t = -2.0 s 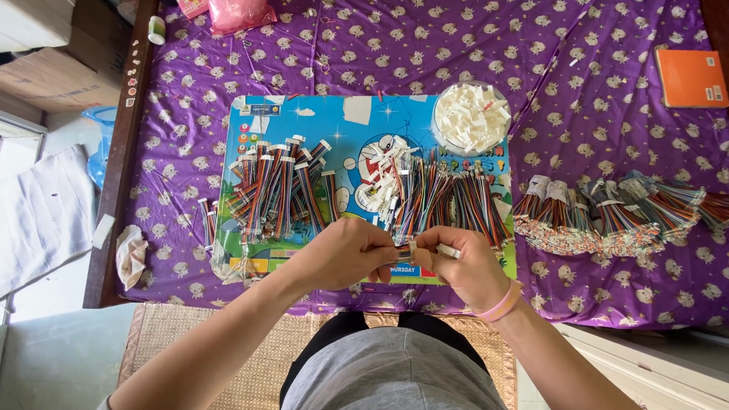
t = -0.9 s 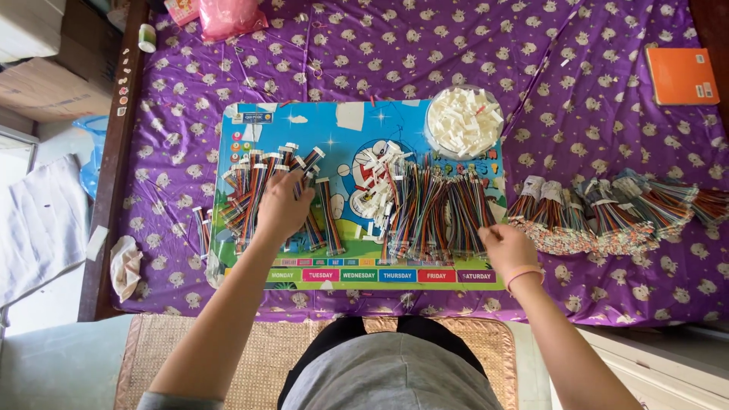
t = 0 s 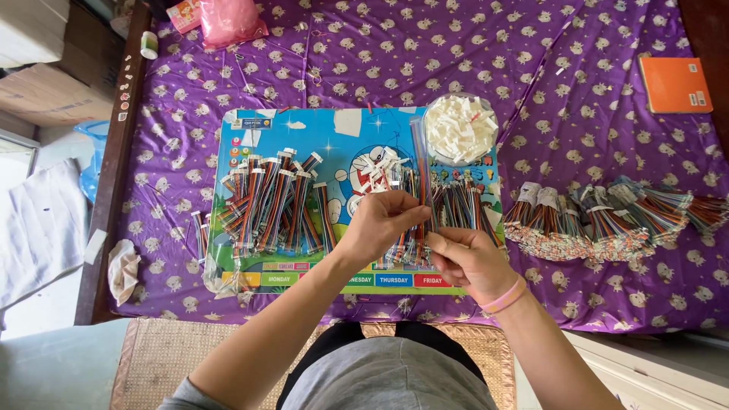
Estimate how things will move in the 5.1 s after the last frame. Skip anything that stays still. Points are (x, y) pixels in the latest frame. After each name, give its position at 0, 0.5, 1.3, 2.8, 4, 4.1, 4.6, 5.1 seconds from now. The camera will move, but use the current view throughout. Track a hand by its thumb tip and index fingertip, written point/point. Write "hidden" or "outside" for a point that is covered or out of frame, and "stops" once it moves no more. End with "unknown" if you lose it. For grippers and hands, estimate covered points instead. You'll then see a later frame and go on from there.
multicolored wire bundle: (424, 188) (384, 202) (385, 275) (358, 278) (337, 280) (338, 280) (336, 277) (339, 272)
white plastic connector: hidden hidden hidden (420, 234) (412, 254) (414, 256) (411, 254) (413, 248)
handful of white connectors: hidden hidden hidden (435, 254) (454, 270) (458, 269) (455, 267) (453, 266)
left hand: (425, 210)/(423, 221) (378, 172)/(392, 174) (420, 229)/(420, 244) (392, 236)/(400, 244) (396, 271)/(398, 277) (398, 273)/(399, 279) (397, 270)/(399, 276) (398, 260)/(399, 266)
right hand: (430, 237)/(421, 251) (413, 259)/(403, 264) (423, 202)/(423, 232) (421, 230)/(392, 210) (419, 258)/(404, 244) (421, 258)/(404, 242) (420, 258)/(403, 241) (427, 253)/(408, 237)

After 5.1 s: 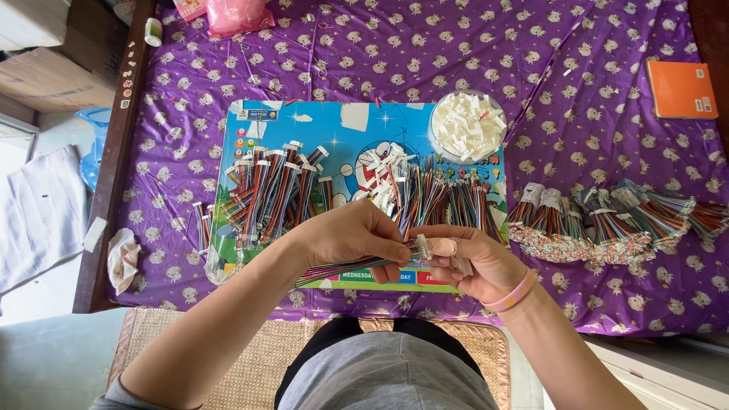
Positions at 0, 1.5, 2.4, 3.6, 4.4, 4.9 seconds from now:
multicolored wire bundle: (347, 266) (345, 266) (350, 279) (397, 243) (310, 215) (310, 215)
multicolored wire bundle: hidden hidden hidden hidden (477, 218) (425, 183)
white plastic connector: (421, 245) (420, 250) (415, 245) (412, 240) (320, 183) (320, 183)
handful of white connectors: (461, 264) hidden (452, 248) hidden hidden hidden
left hand: (408, 256)/(409, 262) (408, 263)/(410, 267) (405, 260)/(407, 270) (399, 241)/(392, 261) (385, 222)/(390, 221) (433, 224)/(423, 229)
right hand: (436, 250)/(417, 233) (431, 255)/(421, 246) (418, 254)/(414, 248) (415, 247)/(412, 240) (478, 242)/(481, 254) (425, 243)/(418, 253)

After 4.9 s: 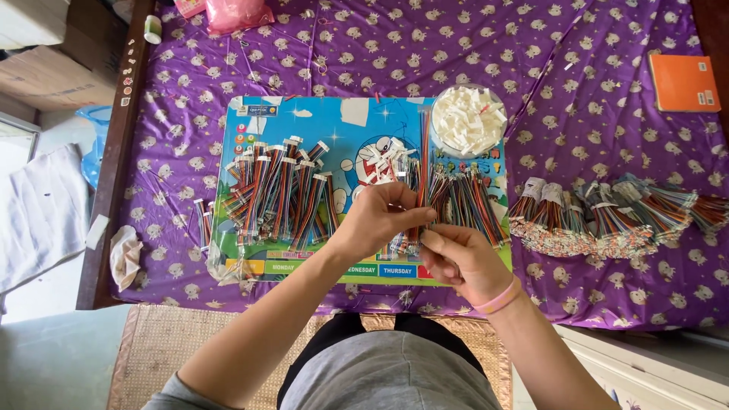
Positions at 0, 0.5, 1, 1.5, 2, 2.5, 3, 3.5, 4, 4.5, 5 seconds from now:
multicolored wire bundle: (424, 177) (399, 182) (389, 207) (386, 262) (366, 262) (361, 267) (360, 266) (350, 258) (350, 260) (349, 264) (347, 272)
white plastic connector: hidden hidden hidden hidden (430, 218) (427, 229) (424, 242) (421, 238) (423, 243) (418, 242) (413, 242)
handful of white connectors: hidden hidden hidden hidden (438, 236) (444, 241) (450, 247) (458, 255) (456, 260) (457, 262) hidden
left hand: (432, 217)/(421, 222) (418, 197)/(425, 208) (371, 158)/(388, 158) (430, 222)/(432, 236) (402, 227)/(407, 236) (411, 250)/(413, 256) (413, 257)/(416, 260) (407, 249)/(409, 255) (407, 253)/(408, 257) (405, 256)/(406, 260) (404, 256)/(404, 267)
right hand: (424, 236)/(417, 246) (415, 244)/(411, 249) (418, 263)/(405, 270) (420, 202)/(413, 205) (430, 221)/(417, 209) (425, 248)/(415, 247) (424, 244)/(413, 236) (435, 241)/(422, 233) (437, 248)/(424, 238) (427, 245)/(418, 241) (414, 249)/(412, 243)

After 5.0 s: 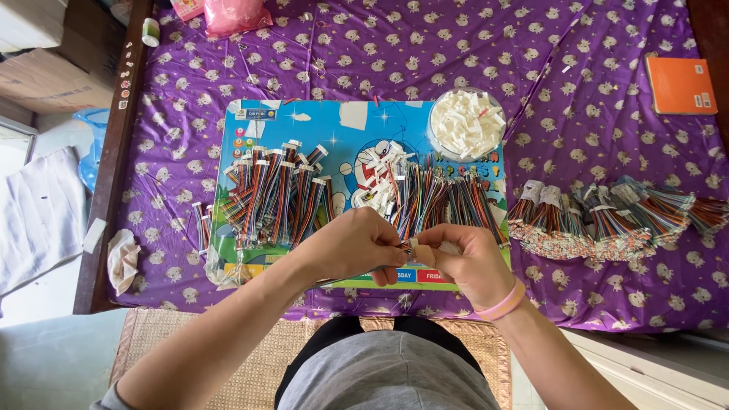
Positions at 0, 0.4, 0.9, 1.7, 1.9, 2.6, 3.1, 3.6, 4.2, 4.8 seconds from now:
multicolored wire bundle: (347, 276) (353, 271) (398, 243) (357, 271) (360, 259) (363, 270) (363, 276) (398, 250) (397, 240) (394, 255)
left hand: (405, 259)/(405, 270) (399, 247)/(405, 262) (400, 247)/(393, 265) (403, 249)/(410, 266) (391, 224)/(399, 225) (401, 234)/(405, 249) (399, 240)/(401, 256) (405, 248)/(399, 266) (398, 245)/(402, 247) (399, 245)/(383, 262)
right hand: (415, 252)/(413, 246) (420, 241)/(416, 234) (420, 248)/(412, 244) (420, 247)/(415, 243) (420, 247)/(416, 240) (429, 247)/(419, 237) (422, 255)/(414, 246) (418, 254)/(415, 248) (418, 247)/(413, 240) (414, 255)/(411, 252)

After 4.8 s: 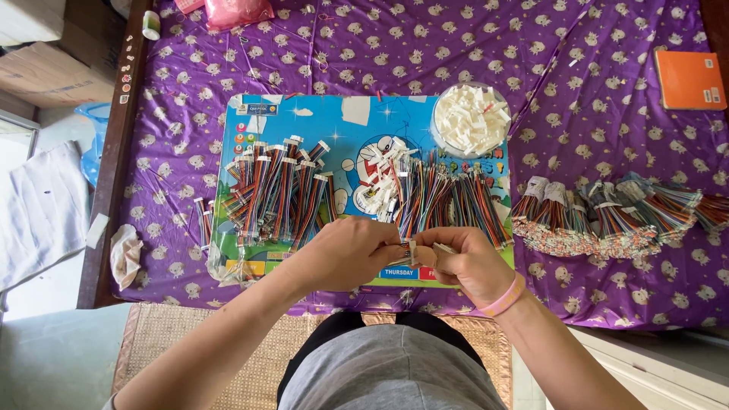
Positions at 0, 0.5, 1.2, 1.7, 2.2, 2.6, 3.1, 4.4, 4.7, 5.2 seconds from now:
multicolored wire bundle: (396, 255) (396, 242) (319, 202) (310, 209) stops
multicolored wire bundle: hidden hidden (488, 212) (452, 197) (433, 194) (418, 186) (408, 181) (390, 276) (394, 275) (388, 278)
white plastic connector: (412, 252) (410, 244) (351, 203) (310, 175) stops
left hand: (401, 244)/(385, 262) (397, 246)/(385, 262) (346, 190)/(340, 173) (445, 221)/(441, 240) (416, 216)/(432, 227) (431, 222)/(421, 236) (429, 217)/(441, 219) (440, 228)/(441, 242) (440, 231)/(442, 243) (437, 235)/(440, 247)
right hand: (416, 254)/(413, 251) (418, 250)/(408, 240) (494, 246)/(501, 245) (463, 221)/(458, 229) (443, 239)/(428, 237) (426, 244)/(416, 253) (425, 243)/(424, 254) (430, 207)/(421, 214) (434, 205)/(427, 227) (431, 208)/(430, 233)

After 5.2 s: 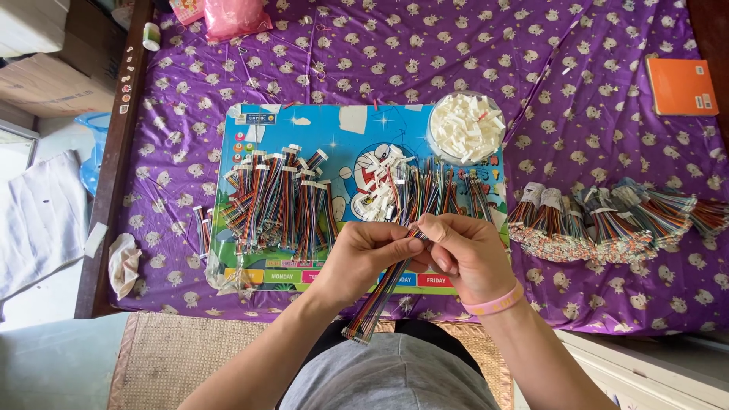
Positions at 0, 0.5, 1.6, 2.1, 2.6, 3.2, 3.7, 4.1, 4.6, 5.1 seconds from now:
multicolored wire bundle: (384, 285) (383, 284) (372, 284) (347, 280) (349, 281) (354, 284) (356, 278) (357, 278) (354, 280) (349, 282)
white plastic connector: hidden hidden (423, 241) (419, 250) (425, 256) (429, 235) (424, 251) (425, 247) (427, 249) (428, 257)
handful of white connectors: hidden hidden (431, 261) (460, 268) hidden hidden hidden hidden (466, 274) hidden
left hand: (432, 242)/(435, 253) (428, 244)/(434, 252) (423, 250)/(428, 260) (404, 270)/(405, 276) (408, 275)/(411, 283) (409, 269)/(414, 274) (410, 261)/(415, 266) (410, 258)/(417, 266) (412, 265)/(417, 270) (411, 274)/(414, 278)
right hand: (426, 215)/(425, 240) (420, 217)/(418, 238) (417, 228)/(413, 231) (432, 254)/(419, 248) (440, 261)/(422, 250) (437, 242)/(424, 222) (433, 240)/(420, 242) (435, 233)/(419, 234) (440, 253)/(422, 246) (440, 261)/(425, 249)

